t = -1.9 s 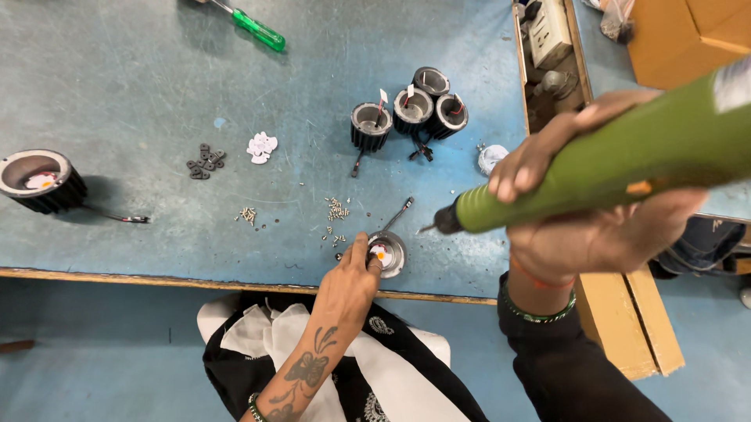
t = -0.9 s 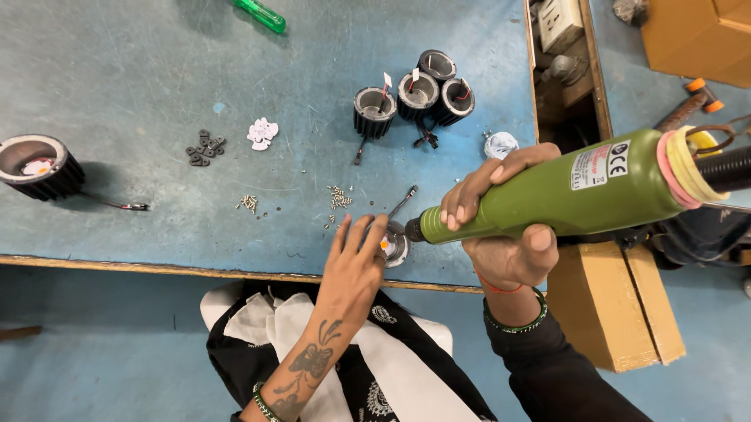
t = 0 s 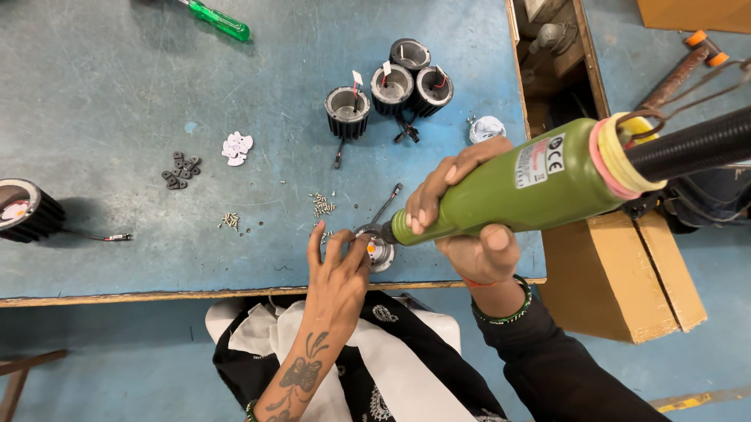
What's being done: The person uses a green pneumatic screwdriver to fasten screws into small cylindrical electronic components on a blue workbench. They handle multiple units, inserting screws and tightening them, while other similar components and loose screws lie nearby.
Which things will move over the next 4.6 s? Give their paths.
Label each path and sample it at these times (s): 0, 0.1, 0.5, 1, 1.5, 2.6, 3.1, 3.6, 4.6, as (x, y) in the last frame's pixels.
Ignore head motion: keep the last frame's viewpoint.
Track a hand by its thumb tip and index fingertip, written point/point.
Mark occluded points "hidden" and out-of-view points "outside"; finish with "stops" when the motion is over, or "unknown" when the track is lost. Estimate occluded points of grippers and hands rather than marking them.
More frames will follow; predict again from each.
green pneumatic screwdriver: (522, 185) (512, 188) (474, 189) (452, 191) (445, 188) (447, 186) (603, 138) (604, 126) (562, 27)
left hand: (364, 270)/(363, 258) (365, 270)/(364, 259) (359, 274)/(360, 264) (360, 273)/(361, 261) (363, 271)/(363, 256) (364, 266)/(365, 255) (358, 272)/(362, 255) (361, 286)/(365, 262) (366, 279)/(369, 264)
right hand: (495, 235)/(460, 176) (486, 233)/(455, 177) (450, 236)/(430, 179) (437, 240)/(419, 182) (430, 238)/(413, 181) (441, 240)/(405, 186) (492, 208)/(589, 131) (540, 151)/(631, 118) (388, 253)/(344, 206)

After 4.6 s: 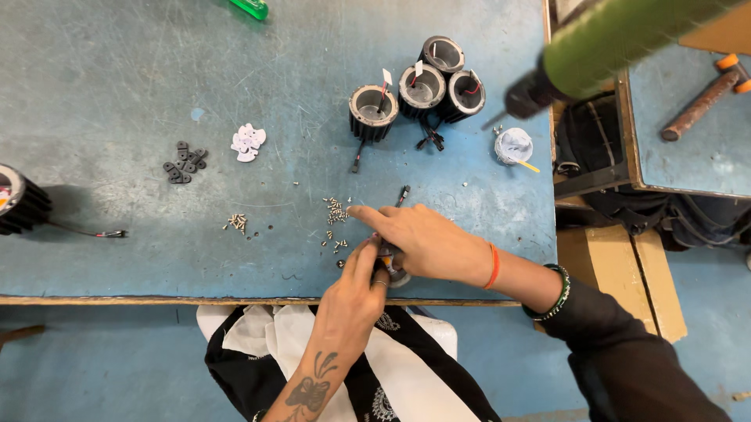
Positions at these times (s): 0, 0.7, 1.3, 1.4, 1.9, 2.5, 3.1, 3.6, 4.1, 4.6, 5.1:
green pneumatic screwdriver: (610, 41) (610, 41) (610, 41) (610, 41) (633, 114) (559, 222) (492, 205) (481, 208) (489, 204) (485, 206) (475, 214)
black cylindrical LED housing with wire: (392, 265) (390, 266) (388, 262) (394, 255) (388, 250) (389, 249) (391, 252) (392, 252) (391, 253) stops
left hand: (370, 284)/(374, 269) (371, 284)/(376, 267) (377, 278)/(381, 260) (374, 280)/(381, 261) (372, 272)/(379, 256) (374, 269)/(378, 255) (376, 272)/(380, 254) (378, 270)/(379, 254) (377, 270)/(377, 251) (377, 270)/(376, 252) (372, 276)/(375, 257)
right hand: (395, 259)/(354, 207) (397, 255)/(372, 221) (402, 276)/(379, 233) (476, 307)/(456, 274) (700, 156)/outside (546, 302)/(535, 178) (501, 278)/(474, 172) (483, 272)/(462, 175) (491, 275)/(467, 173) (484, 273)/(467, 174) (477, 277)/(455, 178)

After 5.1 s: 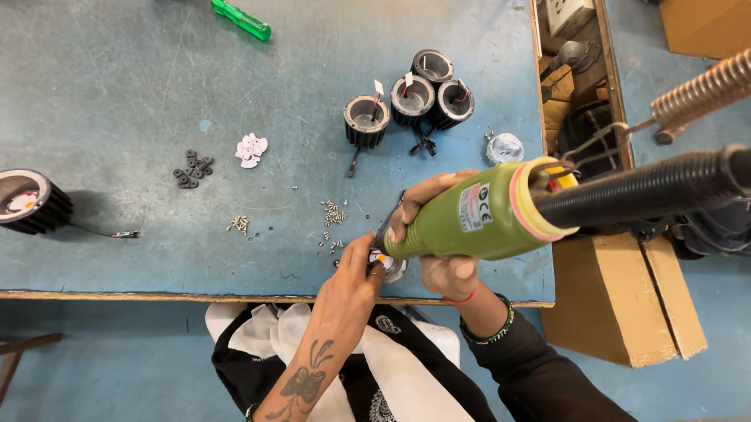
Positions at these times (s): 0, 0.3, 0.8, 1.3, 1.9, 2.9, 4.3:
green pneumatic screwdriver: (469, 217) (472, 221) (472, 220) (475, 220) (471, 221) (614, 111) (614, 111)
black cylindrical LED housing with wire: (387, 261) (387, 264) (387, 264) (387, 265) (388, 262) (389, 261) (375, 240)
right hand: (463, 271)/(444, 180) (465, 279)/(444, 184) (468, 278)/(441, 184) (461, 278)/(439, 185) (467, 279)/(436, 186) (398, 290)/(394, 261) (443, 254)/(447, 227)

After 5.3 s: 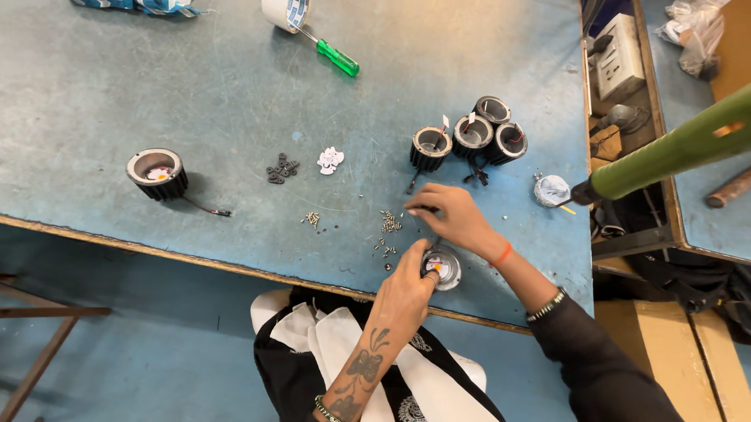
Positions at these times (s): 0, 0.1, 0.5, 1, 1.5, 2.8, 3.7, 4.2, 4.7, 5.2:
green pneumatic screwdriver: (669, 150) (669, 150) (669, 150) (669, 150) (669, 150) (669, 150) (664, 294) (670, 240) (600, 232) (590, 262)
small metal screw: hidden hidden hidden (436, 214) (508, 225) (463, 212) (459, 276) (468, 258) hidden hidden
left hand: (432, 279)/(428, 274) (432, 281)/(427, 274) (425, 284)/(428, 277) (426, 284)/(428, 274) (414, 286)/(424, 271) (414, 288)/(424, 276) (423, 295)/(428, 284) (424, 293)/(432, 283) (421, 285)/(435, 269) (421, 281)/(429, 273)
right hand: (412, 213)/(408, 207) (399, 212)/(392, 207) (396, 213)/(381, 212) (442, 214)/(446, 204) (502, 237)/(506, 218) (492, 207)/(497, 190) (730, 343)/(604, 253) outside/(645, 211) (620, 269)/(563, 210) (603, 296)/(548, 240)

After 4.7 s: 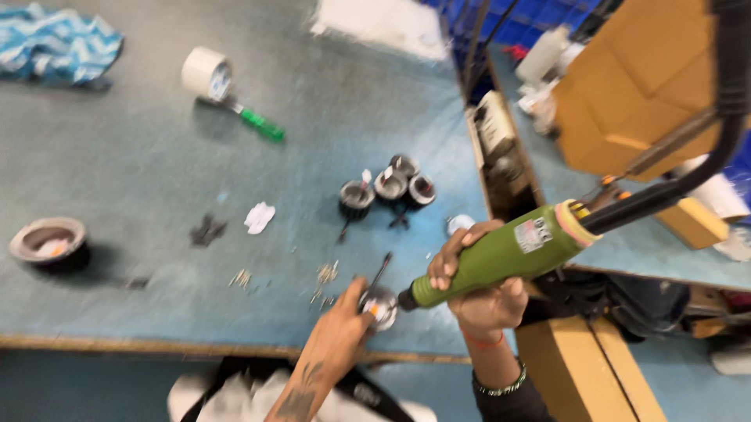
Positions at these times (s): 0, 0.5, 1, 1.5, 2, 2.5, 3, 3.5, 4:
green pneumatic screwdriver: (502, 258) (502, 286) (511, 320) (525, 347) (516, 333) (522, 337) (527, 336) (533, 336) (515, 324)
left hand: (361, 335)/(374, 316) (361, 331)/(368, 322) (368, 338)/(368, 332) stops
right hand: (518, 284)/(470, 242) (512, 311)/(465, 271) (514, 334)/(466, 291) (524, 356)/(475, 307) (511, 339)/(463, 297) (517, 343)/(470, 297) (521, 344)/(474, 298) (523, 345)/(473, 297) (509, 335)/(461, 291)

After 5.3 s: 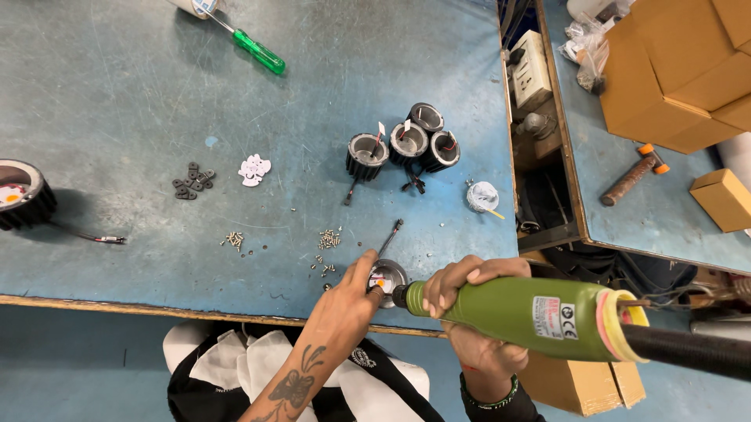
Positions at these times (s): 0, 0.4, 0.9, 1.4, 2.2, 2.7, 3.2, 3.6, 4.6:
green pneumatic screwdriver: (519, 312) (540, 319) (536, 321) (553, 311) (583, 292) (578, 287) (595, 233) (606, 174) (606, 174)
left hand: (372, 300)/(371, 292) (361, 304)/(367, 290) (361, 302)/(366, 287) (359, 304)/(370, 288) (387, 297)/(386, 287) (396, 295)/(394, 276) (381, 310)/(374, 255) (387, 317)/(383, 287) (369, 308)/(380, 293)
right hand: (524, 347)/(475, 278) (546, 351)/(493, 278) (547, 352)/(492, 280) (556, 339)/(503, 272) (612, 348)/(533, 263) (606, 342)/(531, 258) (607, 282)/(616, 209) (410, 325)/(406, 298) (392, 318)/(399, 284)

